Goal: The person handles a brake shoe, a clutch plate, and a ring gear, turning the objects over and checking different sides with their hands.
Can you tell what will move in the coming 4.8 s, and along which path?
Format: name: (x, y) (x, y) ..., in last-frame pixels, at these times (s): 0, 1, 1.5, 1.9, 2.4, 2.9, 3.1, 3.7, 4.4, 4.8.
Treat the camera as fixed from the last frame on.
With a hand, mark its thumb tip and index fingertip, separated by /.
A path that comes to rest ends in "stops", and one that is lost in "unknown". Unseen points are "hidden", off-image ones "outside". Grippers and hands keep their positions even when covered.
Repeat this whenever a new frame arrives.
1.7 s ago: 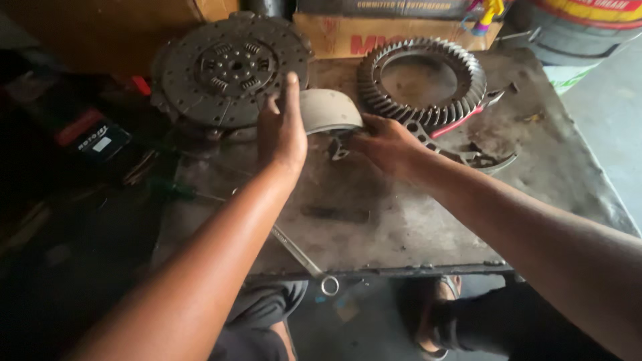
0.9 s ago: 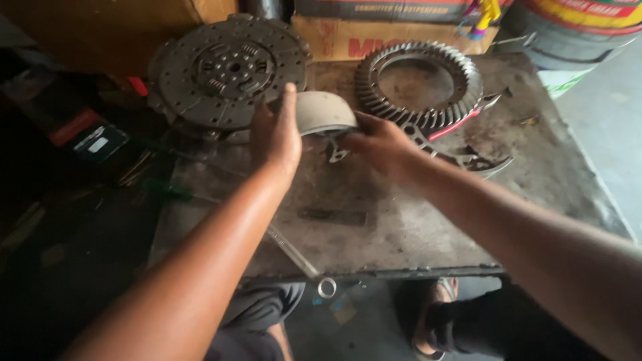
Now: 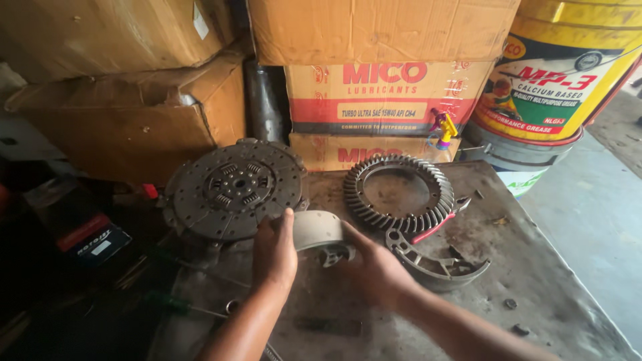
curved grey brake shoe: (316, 234) (310, 221) (308, 221) (314, 221) (311, 215) (304, 210) (308, 208) (308, 214) (304, 211) (307, 209)
left hand: (290, 206)/(283, 215) (294, 201)/(298, 204) (277, 198)/(291, 214) (274, 195)/(290, 209) (292, 195)/(298, 204) (291, 186)/(300, 190) (290, 178)/(292, 190) (285, 185)/(297, 192) (288, 186)/(294, 192) (285, 187)/(292, 194)
right hand: (332, 269)/(332, 219) (322, 248)/(329, 202) (318, 258)/(334, 202) (349, 242)/(360, 199) (333, 226)/(335, 197) (308, 258)/(315, 191) (310, 244)/(321, 189) (309, 256)/(308, 192) (302, 282)/(298, 208) (303, 272)/(304, 206)

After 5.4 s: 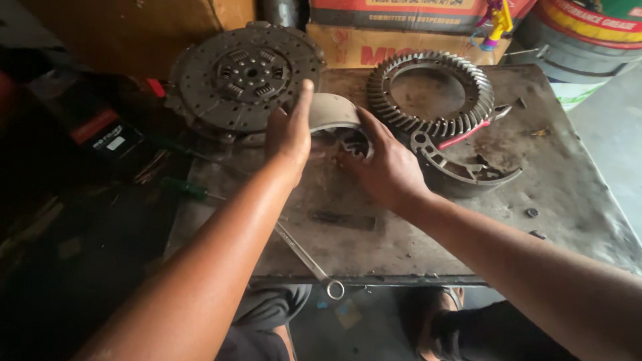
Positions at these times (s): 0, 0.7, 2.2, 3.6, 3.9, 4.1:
curved grey brake shoe: (331, 115) (322, 114) (331, 118) (321, 117) (318, 125) (324, 119)
left hand: (306, 83)/(302, 96) (304, 92)/(297, 104) (322, 94)/(303, 97) (307, 93)/(298, 101) (308, 93)/(306, 102) (307, 85)/(289, 87)
right hand: (340, 157)/(359, 105) (336, 165)/(349, 106) (334, 158)/(350, 98) (324, 164)/(333, 97) (319, 161)/(323, 92) (332, 145)/(339, 88)

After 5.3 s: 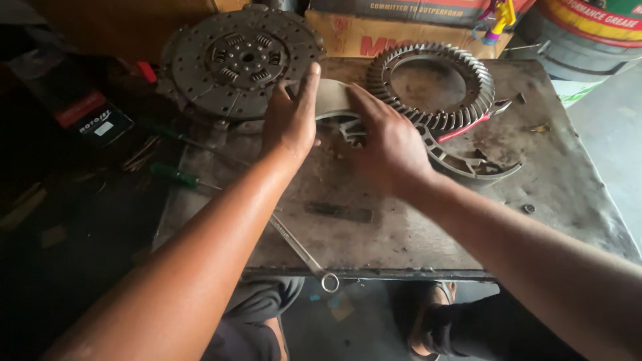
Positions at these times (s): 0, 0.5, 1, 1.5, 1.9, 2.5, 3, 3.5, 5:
left hand: (318, 65)/(295, 78) (313, 73)/(288, 77) (309, 83)/(285, 84) (316, 81)/(292, 87) (315, 81)/(291, 87) (312, 83)/(304, 95) (304, 84)/(298, 86) (316, 87)/(303, 94) (309, 79)/(291, 82)
right hand: (336, 138)/(348, 75) (339, 148)/(362, 96) (336, 165)/(357, 98) (324, 166)/(335, 101) (333, 154)/(347, 91) (339, 151)/(354, 91) (338, 152)/(359, 102) (336, 158)/(353, 88) (343, 144)/(356, 105)

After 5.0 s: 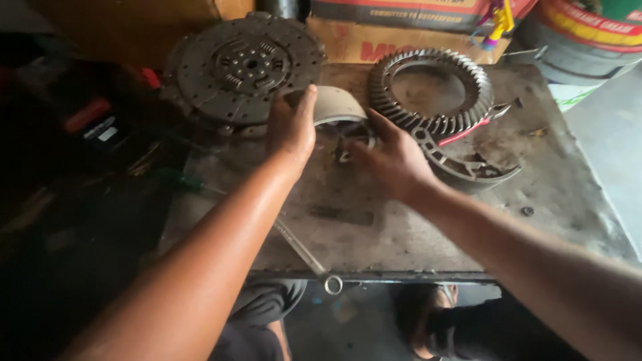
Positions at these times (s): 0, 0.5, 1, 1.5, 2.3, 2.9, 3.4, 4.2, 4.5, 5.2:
curved grey brake shoe: (335, 110) (328, 112) (366, 110) (356, 120) (356, 139) (352, 137) (345, 128) (349, 136) (344, 135) (341, 139)
left hand: (312, 85)/(295, 87) (313, 88)/(300, 91) (379, 134)/(354, 90) (354, 127)/(347, 81) (351, 123)/(332, 111) (345, 114)/(333, 102) (337, 115)/(327, 99) (336, 114)/(328, 98) (335, 119)/(323, 97) (334, 122)/(323, 106)
right hand: (346, 148)/(358, 110) (348, 150)/(358, 101) (385, 118)/(375, 89) (376, 114)/(368, 95) (360, 120)/(350, 96) (348, 131)/(348, 84) (343, 139)/(358, 95) (344, 128)/(352, 102) (339, 130)/(351, 94) (325, 158)/(337, 94)

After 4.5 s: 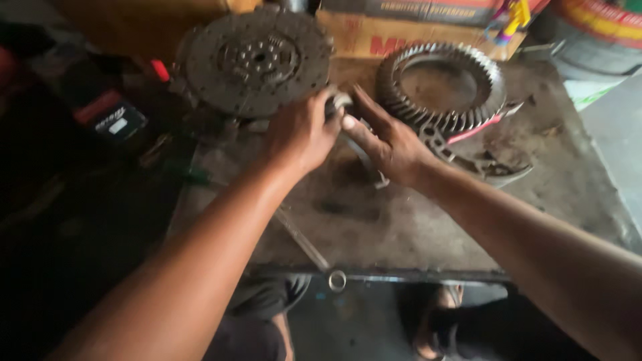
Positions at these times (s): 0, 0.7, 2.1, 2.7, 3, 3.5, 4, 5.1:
curved grey brake shoe: (351, 132) (349, 136) (348, 137) (358, 131) (352, 136) (348, 158) (345, 159) (347, 139)
left hand: (342, 116)/(331, 94) (341, 119)/(330, 103) (339, 112)/(334, 103) (342, 111)/(333, 94) (342, 111)/(333, 100) (340, 121)/(329, 118) (332, 127)/(318, 120) (343, 118)/(329, 101)
right hand: (346, 127)/(359, 91) (332, 156)/(345, 90) (333, 156)/(347, 92) (358, 128)/(379, 114) (355, 130)/(371, 110) (369, 144)/(359, 126) (376, 153)/(380, 144) (350, 122)/(344, 103)

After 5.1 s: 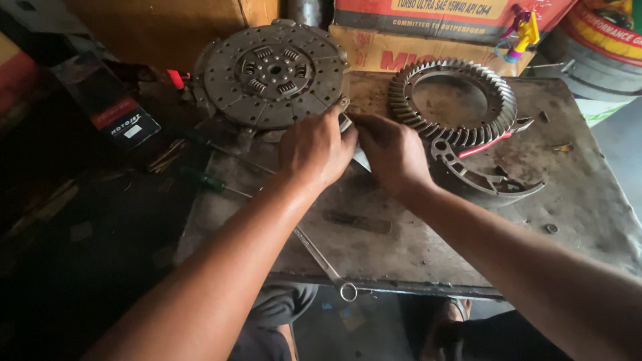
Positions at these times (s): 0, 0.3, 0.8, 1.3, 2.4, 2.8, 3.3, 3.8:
right hand: (362, 132)/(355, 113) (367, 151)/(358, 117) (370, 134)/(366, 121) (384, 113)/(378, 106) (360, 140)/(358, 103) (366, 149)/(362, 103) (373, 150)/(364, 105) (384, 145)/(383, 124)

